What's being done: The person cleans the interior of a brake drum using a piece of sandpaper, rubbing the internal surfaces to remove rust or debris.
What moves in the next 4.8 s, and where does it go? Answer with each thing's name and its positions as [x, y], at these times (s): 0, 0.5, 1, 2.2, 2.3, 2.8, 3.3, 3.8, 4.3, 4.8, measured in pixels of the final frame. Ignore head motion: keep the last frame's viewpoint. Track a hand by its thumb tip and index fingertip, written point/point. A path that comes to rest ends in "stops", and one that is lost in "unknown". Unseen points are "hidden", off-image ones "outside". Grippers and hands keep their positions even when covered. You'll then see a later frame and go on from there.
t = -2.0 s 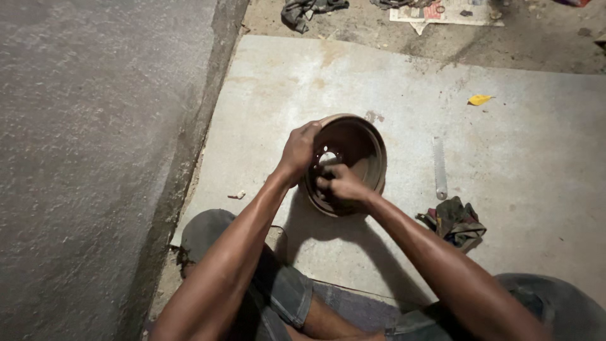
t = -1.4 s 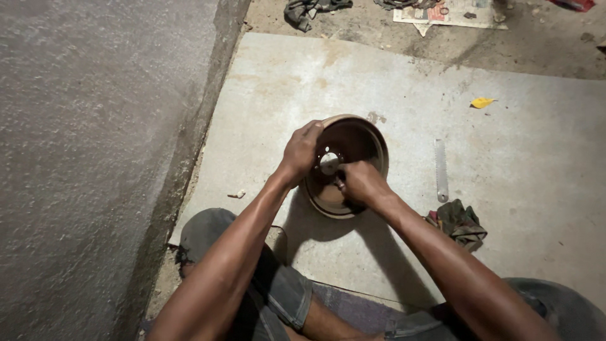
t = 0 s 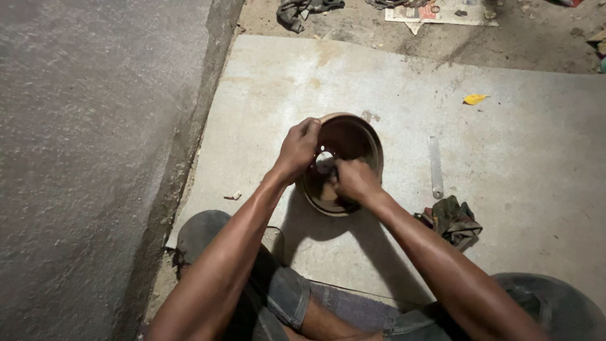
blue-grey piece of sandpaper: [332, 174] [327, 174] [321, 177] [328, 169] [322, 173] [321, 178] [317, 175] [329, 173] hidden hidden
left hand: [317, 120]/[325, 137] [318, 121]/[324, 135] [318, 123]/[326, 138] [305, 121]/[327, 127] [306, 123]/[325, 132] [311, 126]/[326, 131] [311, 125]/[325, 137] [310, 121]/[314, 143] [313, 123]/[318, 143] [315, 121]/[318, 144]
right hand: [336, 179]/[337, 174] [329, 186]/[327, 173] [314, 193]/[316, 180] [339, 189]/[341, 178] [312, 182]/[318, 171] [315, 188]/[314, 189] [310, 181]/[307, 176] [331, 190]/[338, 175] [343, 157]/[346, 156] [339, 159]/[334, 150]

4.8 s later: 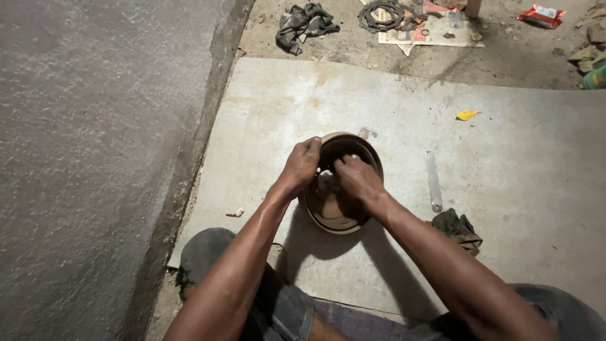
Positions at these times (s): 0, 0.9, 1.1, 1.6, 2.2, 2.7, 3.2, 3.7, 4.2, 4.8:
blue-grey piece of sandpaper: hidden [336, 199] [364, 189] [358, 213] [357, 218] [369, 206] [375, 200] [366, 205] [373, 204] [372, 203]
left hand: [318, 137]/[321, 158] [319, 138]/[325, 156] [328, 148]/[327, 149] [327, 151]/[330, 151] [313, 157]/[313, 157] [298, 170]/[309, 172] [304, 174]/[303, 189] [307, 178]/[308, 196] [302, 172]/[303, 185] [302, 176]/[303, 193]
right hand: [341, 172]/[335, 163] [332, 210]/[329, 207] [367, 200]/[361, 183] [368, 233]/[354, 216] [379, 234]/[355, 225] [388, 228]/[366, 208] [388, 219]/[369, 212] [373, 215]/[359, 215] [394, 216]/[366, 206] [388, 219]/[363, 208]

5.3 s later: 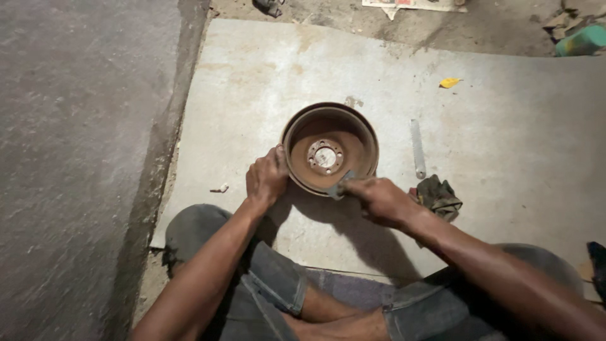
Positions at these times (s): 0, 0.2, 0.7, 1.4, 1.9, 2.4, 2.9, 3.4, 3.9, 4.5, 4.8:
blue-grey piece of sandpaper: [340, 185] [364, 160] [360, 162] [361, 158] [363, 162] [347, 182] [357, 162] [354, 179] [344, 182] [369, 162] [337, 190]
left hand: [281, 145]/[282, 156] [280, 148]/[282, 155] [281, 146]/[284, 157] [282, 167]/[290, 171] [284, 140]/[287, 154] [286, 142]/[289, 156] [285, 144]/[287, 161] [285, 146]/[287, 164] [286, 143]/[288, 161] [287, 169]/[286, 198] [283, 153]/[283, 166]
right hand: [359, 193]/[336, 186] [379, 172]/[358, 164] [363, 174]/[349, 165] [376, 169]/[355, 154] [382, 171]/[356, 170] [367, 194]/[347, 180] [356, 176]/[355, 178] [354, 184]/[345, 179] [345, 188]/[347, 203] [393, 179]/[367, 169] [353, 195]/[336, 186]

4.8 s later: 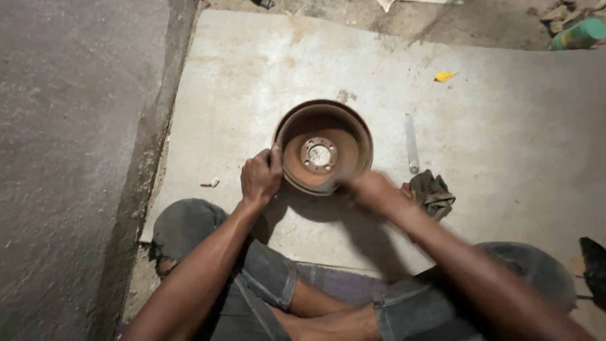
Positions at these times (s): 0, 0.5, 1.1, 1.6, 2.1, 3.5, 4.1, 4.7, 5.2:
blue-grey piece of sandpaper: [331, 183] [341, 175] [332, 180] [337, 179] [335, 180] [359, 166] [328, 174] [347, 174] [353, 170]
left hand: [276, 145]/[276, 159] [277, 145]/[277, 155] [277, 145]/[281, 154] [279, 145]/[281, 156] [277, 146]/[280, 154] [351, 175]/[351, 166] [326, 185]/[329, 180] [341, 185]/[355, 176] [340, 192]/[349, 177]
right hand: [347, 188]/[330, 179] [355, 168]/[343, 166] [358, 186]/[339, 175] [354, 174]/[335, 172] [349, 187]/[335, 172] [377, 114]/[361, 116] [379, 121]/[362, 124] [371, 120]/[365, 123] [370, 119]/[365, 123]

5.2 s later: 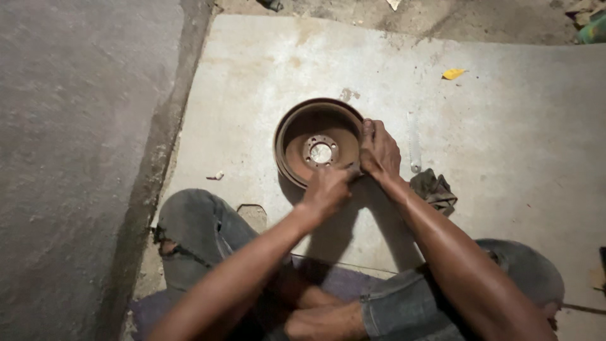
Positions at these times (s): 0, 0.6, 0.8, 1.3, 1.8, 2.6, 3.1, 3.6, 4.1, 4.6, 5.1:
blue-grey piece of sandpaper: [352, 170] [323, 177] [354, 173] [342, 179] [351, 179] [354, 170] [321, 169] [311, 182] [290, 177] [297, 182] [290, 172]
left hand: [339, 192]/[349, 177] [316, 185]/[326, 182] [343, 180]/[358, 175] [328, 187]/[342, 174] [335, 190]/[339, 178] [341, 179]/[350, 166] [312, 175]/[322, 164] [280, 130]/[278, 122] [265, 128]/[287, 122] [255, 126]/[288, 124] [250, 124]/[293, 124]
right hand: [368, 121]/[367, 125] [375, 123]/[370, 129] [372, 124]/[368, 134] [372, 122]/[368, 133] [371, 123]/[368, 130] [380, 114]/[367, 128] [314, 181]/[314, 163] [323, 185]/[308, 176] [296, 200]/[289, 175] [304, 218]/[292, 189] [294, 219]/[288, 166]

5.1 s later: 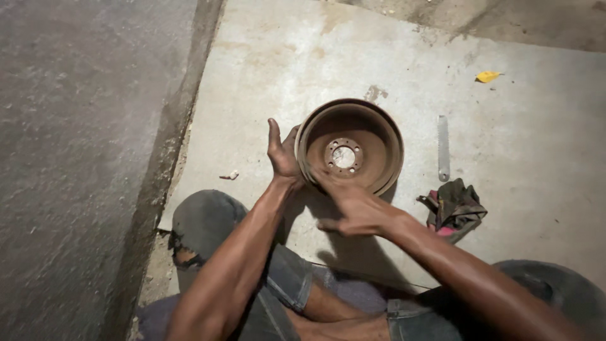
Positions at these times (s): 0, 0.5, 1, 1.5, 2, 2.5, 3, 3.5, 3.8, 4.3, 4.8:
blue-grey piece of sandpaper: [315, 176] [304, 163] [320, 184] [348, 189] [336, 182] [327, 179] [340, 181] [318, 172] [317, 172] [307, 165] [305, 153]
left hand: [269, 121]/[314, 120] [269, 122]/[313, 122] [268, 121]/[313, 120] [276, 121]/[310, 126] [281, 122]/[315, 124] [296, 125]/[315, 125] [298, 126]/[314, 124] [293, 129]/[311, 124] [286, 123]/[319, 126] [281, 112]/[317, 117] [277, 117]/[308, 118]
right hand: [321, 228]/[312, 169] [315, 217]/[305, 161] [337, 222]/[320, 174] [369, 224]/[335, 187] [349, 227]/[332, 187] [339, 223]/[326, 183] [349, 226]/[340, 186] [316, 223]/[313, 175] [316, 236]/[319, 172] [296, 213]/[303, 160] [292, 197]/[309, 141]

